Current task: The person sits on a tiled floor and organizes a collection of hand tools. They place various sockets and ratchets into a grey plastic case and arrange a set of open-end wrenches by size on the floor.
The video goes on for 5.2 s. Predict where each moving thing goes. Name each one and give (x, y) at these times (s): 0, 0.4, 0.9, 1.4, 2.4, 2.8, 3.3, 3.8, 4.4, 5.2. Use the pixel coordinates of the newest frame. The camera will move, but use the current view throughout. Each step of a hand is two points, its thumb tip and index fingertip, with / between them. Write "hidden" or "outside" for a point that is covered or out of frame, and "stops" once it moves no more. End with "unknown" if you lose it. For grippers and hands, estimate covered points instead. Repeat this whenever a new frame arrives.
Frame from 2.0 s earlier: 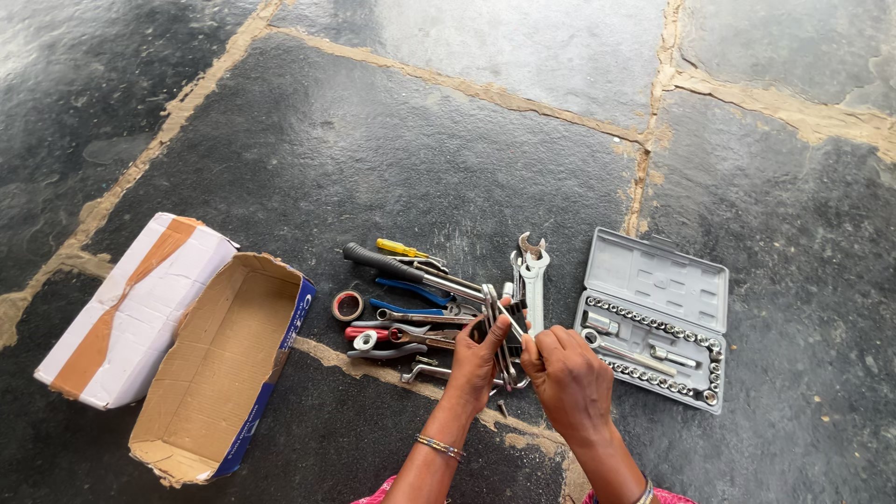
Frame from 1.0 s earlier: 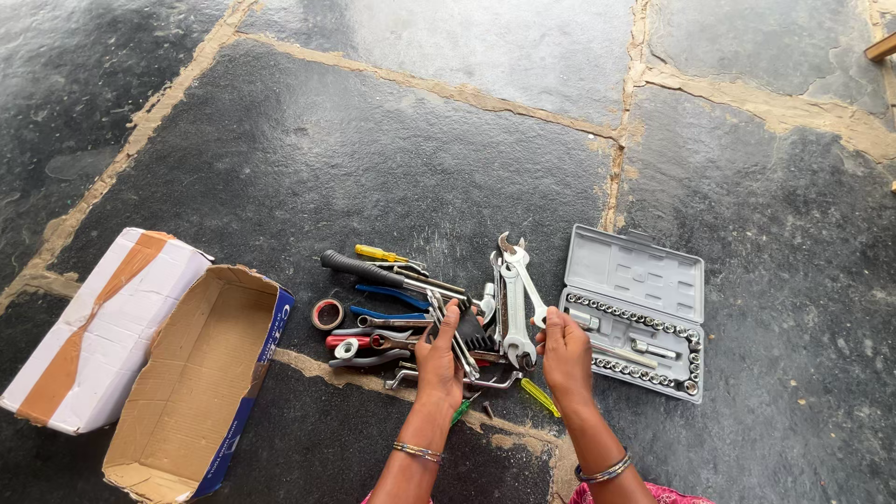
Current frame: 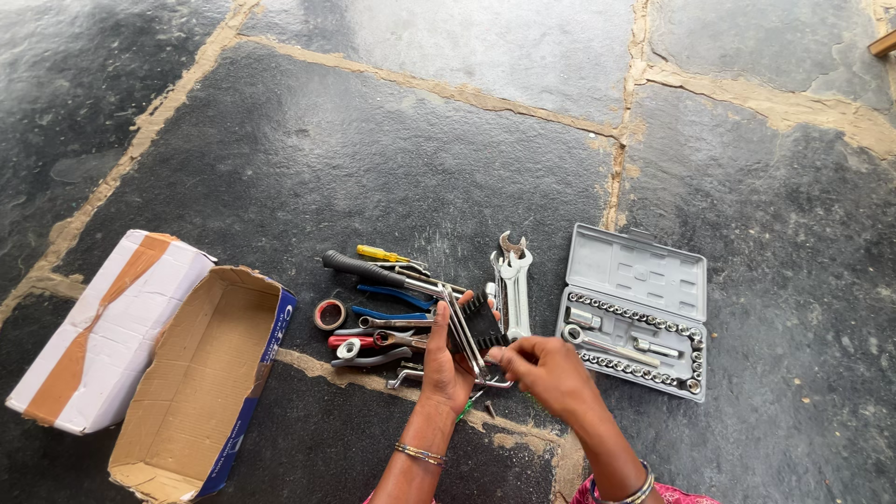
medium silver open-end wrench: (465, 333) (466, 332) (480, 329) (492, 317) (520, 307) (520, 307) (519, 306) (519, 306) hidden hidden
slim silver open-end wrench: (459, 336) (461, 335) (472, 330) (484, 335) (455, 331) (457, 332) (466, 334) (474, 323) (515, 298) (505, 306)
small silver open-end wrench: hidden hidden hidden hidden (449, 334) (450, 334) hidden hidden (475, 331) (457, 328)
left hand: (443, 306)/(471, 295) (453, 308)/(468, 291) (479, 318)/(476, 291) (494, 328)/(493, 300) (454, 310)/(452, 294) (454, 311)/(454, 293) (459, 312)/(462, 292) (470, 316)/(471, 287) (479, 322)/(483, 298) (453, 309)/(461, 289)
right hand: (492, 357)/(506, 370) (477, 368)/(482, 370) (496, 355)/(505, 358) (512, 336)/(529, 350) (529, 325)/(515, 337) (517, 339)/(520, 336) (475, 367)/(489, 358) (491, 356)/(502, 360) (540, 319)/(530, 338) (520, 341)/(519, 331)

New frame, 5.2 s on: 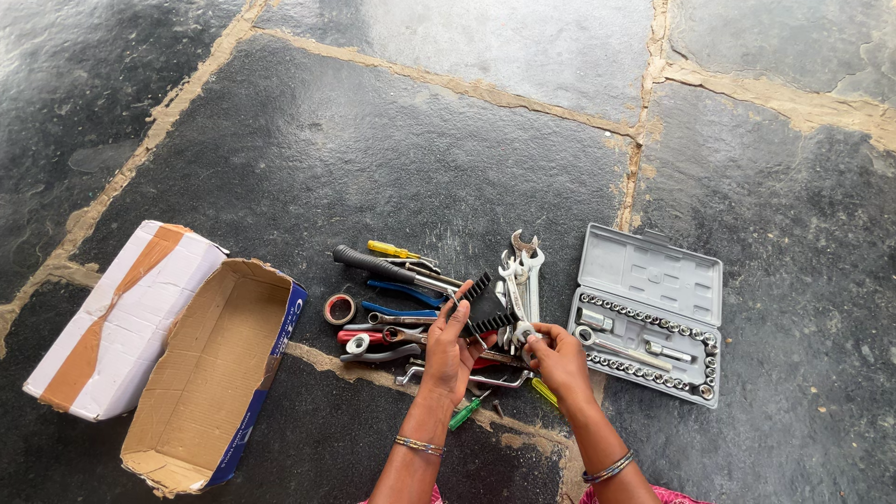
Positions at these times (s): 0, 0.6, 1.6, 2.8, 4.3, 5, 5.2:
black plastic wrench holder: (484, 307) (486, 305) (508, 302) (507, 308) (505, 300) (482, 314) (480, 316)
small silver open-end wrench: (469, 322) (473, 327) (488, 316) (492, 316) (612, 336) (504, 298) (501, 283)
left hand: (465, 303)/(473, 283) (459, 302)/(467, 280) (490, 328)/(488, 285) (487, 318)/(491, 301) (479, 309)/(486, 302) (463, 321)/(481, 316) (460, 331)/(473, 317)
right hand: (531, 337)/(530, 328) (483, 356)/(497, 347) (502, 345)/(511, 345) (502, 337)/(509, 350) (624, 383)/(606, 367) (522, 331)/(507, 328) (520, 313)/(508, 310)

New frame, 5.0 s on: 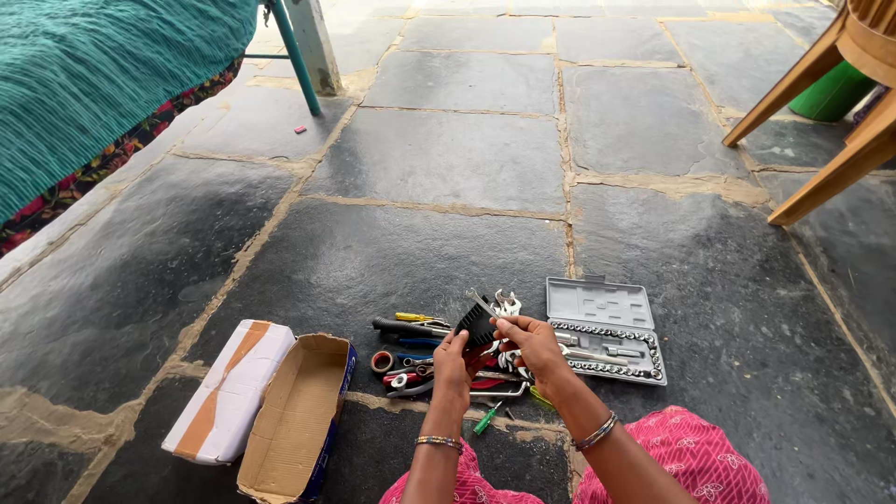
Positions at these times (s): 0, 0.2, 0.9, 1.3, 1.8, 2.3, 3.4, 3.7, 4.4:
black plastic wrench holder: (476, 326) (475, 327) (483, 328) (485, 339) (484, 337) (452, 339) (451, 335) (453, 336) (472, 342)
small silver open-end wrench: (487, 308) (485, 302) (495, 319) (503, 317) (495, 322) (493, 342) (488, 323) stops
left hand: (464, 332)/(476, 329) (463, 338)/(471, 330) (473, 334)/(477, 315) (471, 330)/(477, 331) (479, 327)/(480, 322) (451, 336)/(444, 329) (449, 335)/(443, 332) (456, 337)/(447, 328) (470, 341)/(467, 337)
right hand: (501, 323)/(492, 325) (499, 316)/(493, 319) (510, 327)/(502, 330) (513, 326)/(507, 326) (505, 332)/(503, 329) (507, 348)/(503, 345) (493, 370)/(484, 361) (520, 343)/(512, 335) (511, 346)/(519, 344)

